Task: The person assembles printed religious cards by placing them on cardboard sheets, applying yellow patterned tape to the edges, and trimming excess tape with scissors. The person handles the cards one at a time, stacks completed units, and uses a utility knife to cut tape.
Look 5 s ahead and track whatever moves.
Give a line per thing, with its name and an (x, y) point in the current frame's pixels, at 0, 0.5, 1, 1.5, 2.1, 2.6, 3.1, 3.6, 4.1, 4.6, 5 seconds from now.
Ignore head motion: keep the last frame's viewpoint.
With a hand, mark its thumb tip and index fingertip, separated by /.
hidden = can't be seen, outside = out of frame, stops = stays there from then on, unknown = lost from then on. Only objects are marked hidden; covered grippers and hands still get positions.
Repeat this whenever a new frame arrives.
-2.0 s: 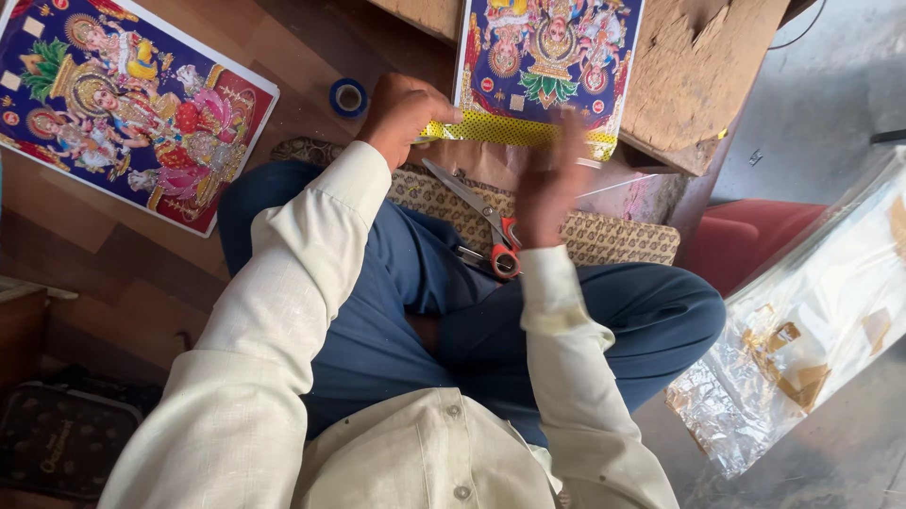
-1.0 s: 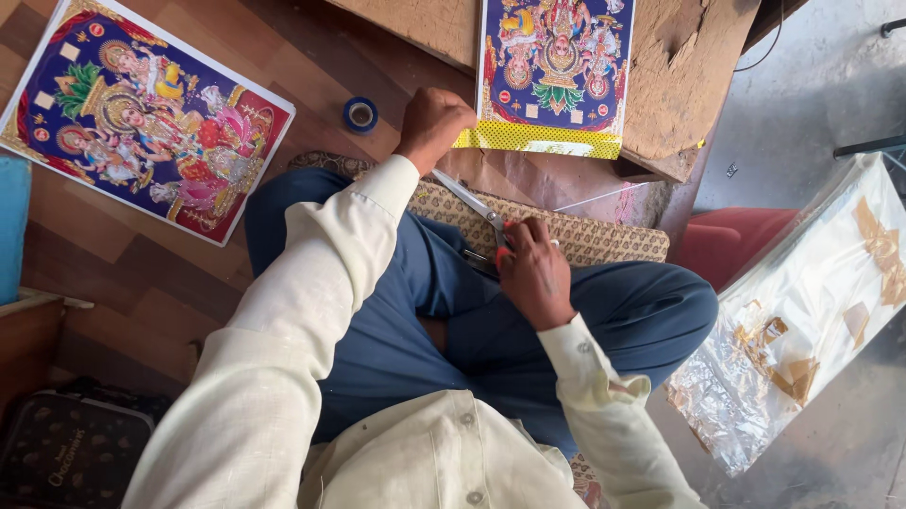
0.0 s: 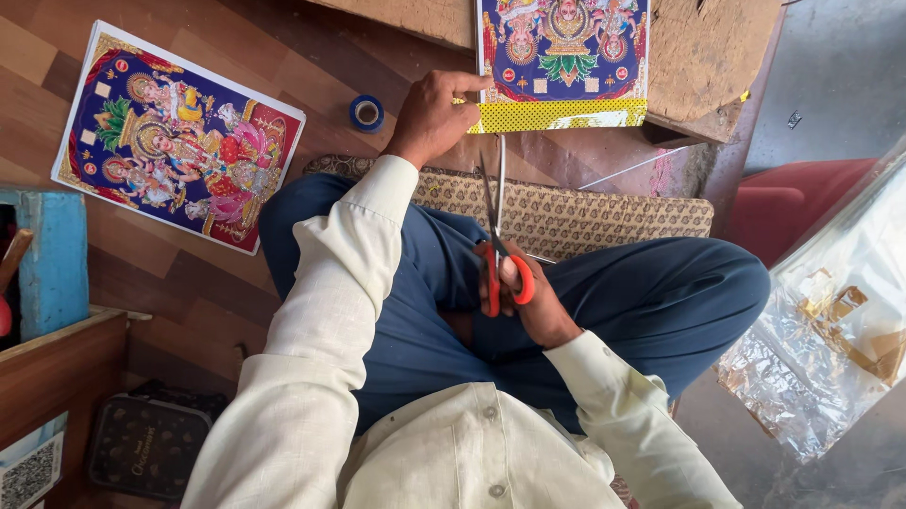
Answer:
religious picture card on cardboard with yellow taped edges: (565, 42) (565, 42) (565, 42) (565, 42) (565, 42) (565, 42) (560, 30) (561, 20) (575, 1) (711, 47) (664, 91)
orange-handled scissors: (495, 238) (481, 193) (479, 192) (479, 199) (489, 217) (525, 221) stops
roll of yellow patterned tape: hidden hidden hidden hidden hidden (451, 104) (447, 101) (409, 46) outside stops
left hand: (469, 108)/(487, 83) (470, 109)/(485, 81) (465, 110)/(480, 77) (466, 112)/(480, 77) (467, 112)/(479, 83) (461, 111)/(477, 83) (451, 99)/(475, 51) unknown
right hand: (510, 261)/(478, 252) (483, 211)/(462, 201) (467, 216)/(458, 200) (466, 218)/(458, 202) (468, 247)/(477, 214) (534, 146)/(574, 100) (526, 97)/(603, 44) (538, 93)/(615, 53) (500, 160)/(516, 135) (707, 155)/(716, 145) (776, 149)/(794, 112)

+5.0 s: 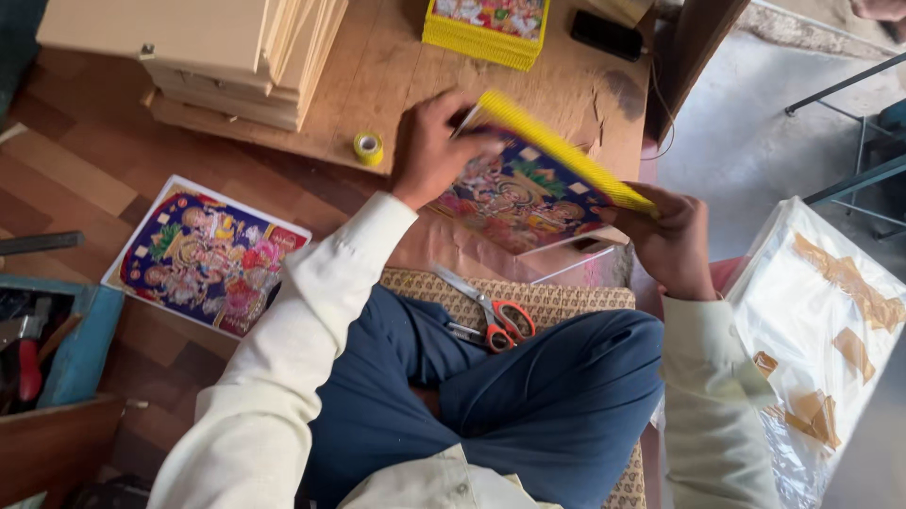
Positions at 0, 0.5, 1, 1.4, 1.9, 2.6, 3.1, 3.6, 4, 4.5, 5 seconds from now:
religious picture card on cardboard with yellow taped edges: (535, 184) (487, 217) (491, 217) (489, 210) (470, 212) (476, 209) (486, 209) stops
slim metal stapler: (466, 332) (466, 332) (466, 332) (466, 332) (466, 332) (466, 332) (466, 332) (458, 337) (485, 315) (554, 233) (538, 232)
left hand: (498, 145)/(484, 112) (446, 190)/(441, 177) (438, 175)/(440, 186) (440, 169)/(442, 179) (441, 172)/(438, 185) (442, 171)/(439, 179) (434, 178)/(436, 182) unknown
right hand: (605, 211)/(609, 191) (555, 221)/(555, 211) (567, 207)/(561, 209) (547, 202)/(565, 180) (479, 184)/(488, 182) (476, 223)/(477, 197) (531, 219)/(517, 200) (481, 323)/(486, 319) (480, 306)/(486, 304) (541, 229)/(554, 216) (524, 232)/(537, 216)

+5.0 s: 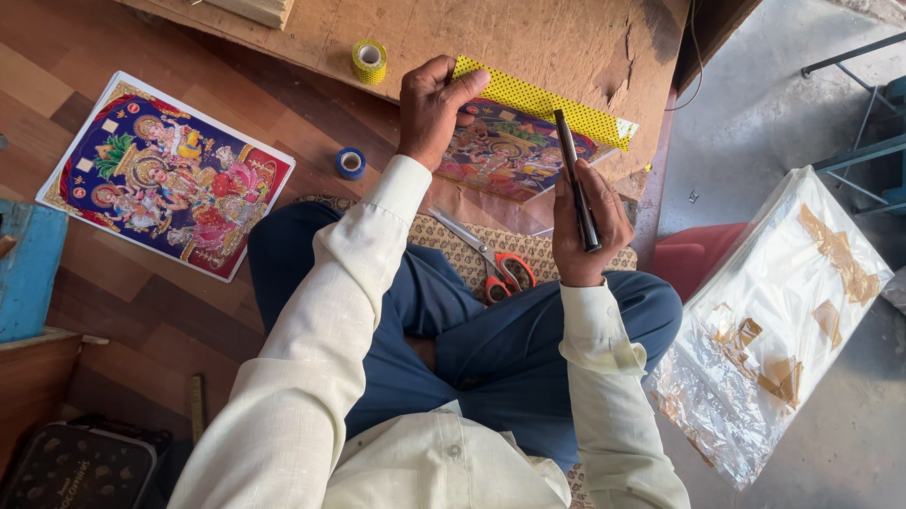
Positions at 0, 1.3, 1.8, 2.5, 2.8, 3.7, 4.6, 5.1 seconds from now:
religious picture card on cardboard with yellow taped edges: (517, 141) (522, 140) (514, 140) (524, 149) (505, 154) (495, 150) (542, 157) (543, 171)
slim metal stapler: (576, 180) (543, 180) (543, 164) (462, 303) (467, 297) stops
left hand: (482, 72)/(480, 83) (484, 77)/(483, 89) (481, 85)/(478, 98) (482, 91)/(473, 106) (478, 96)/(473, 110) (475, 87)/(470, 101) (516, 147)/(514, 90) (571, 139)/(545, 133)
right hand: (564, 179)/(584, 162) (539, 172)/(549, 165) (542, 159)/(550, 147) (463, 287)/(459, 268) (520, 117)/(545, 91) (512, 121)/(524, 91) (597, 144)/(633, 118) (613, 147)/(607, 157)

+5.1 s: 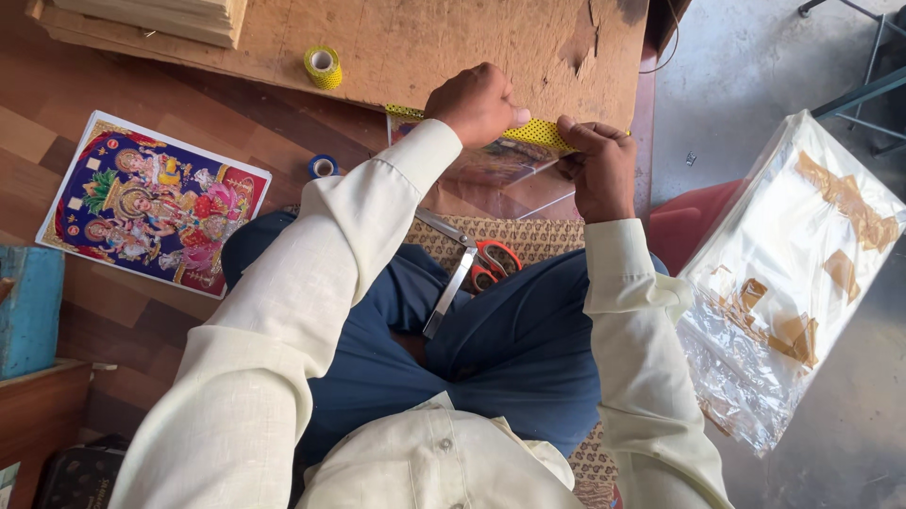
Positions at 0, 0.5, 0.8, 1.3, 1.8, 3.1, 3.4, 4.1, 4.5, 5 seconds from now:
religious picture card on cardboard with yellow taped edges: (503, 156) (499, 152) (487, 153) (491, 150) (476, 145) (507, 136) (509, 138) (469, 144) (467, 147) (489, 149)
left hand: (527, 119)/(501, 115) (528, 113)/(498, 99) (520, 84)/(492, 79) (468, 107)/(476, 108) (433, 107)/(409, 104) (463, 107)/(489, 93) (461, 107)/(489, 89) (494, 105)/(490, 99) (476, 91)/(470, 98) (471, 114)/(483, 107)
right hand: (568, 120)/(565, 132) (565, 125)/(591, 107) (523, 135)/(519, 119) (502, 126)/(503, 112) (563, 136)/(566, 127) (427, 186)/(446, 165) (417, 195)/(436, 166) (491, 135)/(500, 102) (487, 135)/(487, 115) (498, 128)/(495, 120)

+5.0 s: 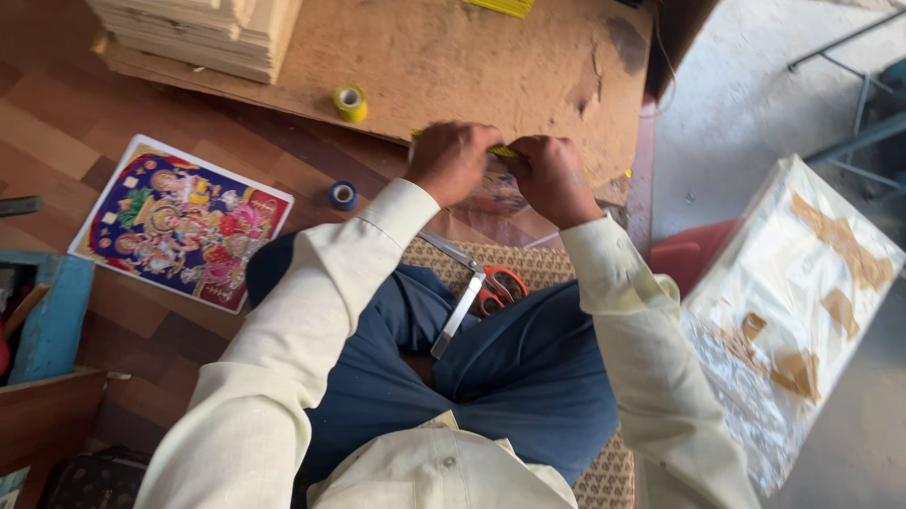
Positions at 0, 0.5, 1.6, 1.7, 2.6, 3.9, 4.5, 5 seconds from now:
religious picture card on cardboard with yellow taped edges: (501, 181) (510, 194) (387, 188) (377, 177) (364, 129) (413, 133) (429, 138) (442, 161)
orange-handled scissors: (476, 267) (476, 267) (484, 282) (477, 276) (476, 304) (491, 277) (504, 267) (514, 267)
left hand: (486, 149)/(497, 143) (498, 168)/(493, 165) (398, 271)/(395, 240) (394, 255)/(397, 230) (403, 218)/(414, 188) (430, 249)/(440, 221) (440, 264)/(450, 237) (445, 281)/(454, 254)
right hand: (510, 162)/(507, 156) (609, 214)/(572, 216) (502, 279)/(513, 274) (493, 294)/(506, 286) (490, 370)/(459, 306) (469, 344)/(461, 290) (469, 334)/(468, 284) (471, 319)/(483, 277)

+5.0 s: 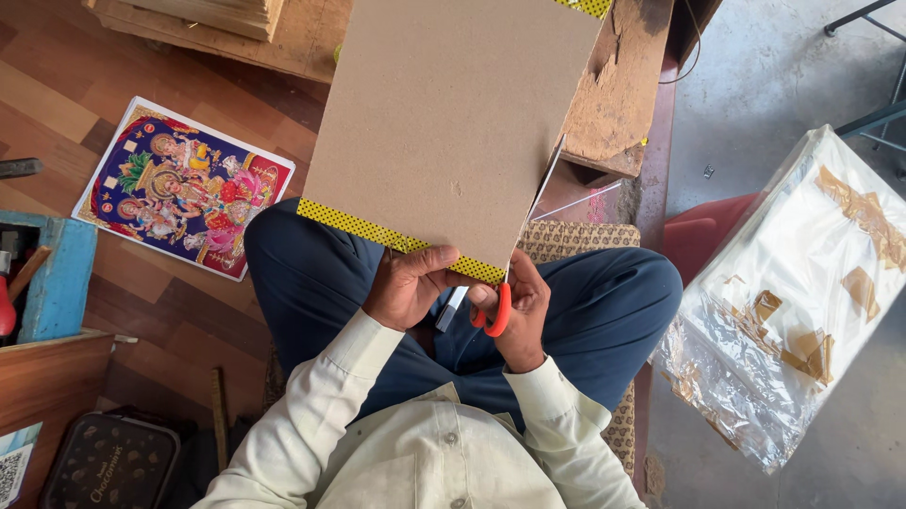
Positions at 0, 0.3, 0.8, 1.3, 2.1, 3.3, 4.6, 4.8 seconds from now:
religious picture card on cardboard with yellow taped edges: (446, 120) (449, 128) (468, 137) (473, 155) (463, 184) (395, 146) (454, 210) (445, 211)
orange-handled scissors: (520, 235) (524, 229) (543, 225) (565, 219) (572, 221) (476, 261) stops
left hand: (447, 248)/(457, 220) (446, 254)/(457, 224) (446, 269)/(460, 236) (444, 290)/(458, 264) (425, 309)/(431, 290) (381, 281)/(379, 244) (409, 300)/(406, 282) (408, 309)/(408, 291)
right hand: (474, 288)/(487, 246) (484, 282)/(489, 242) (487, 272)/(499, 243) (510, 255)/(524, 224) (525, 240)/(533, 240) (501, 239)/(492, 223) (583, 127)/(533, 132) (570, 130)/(531, 138)

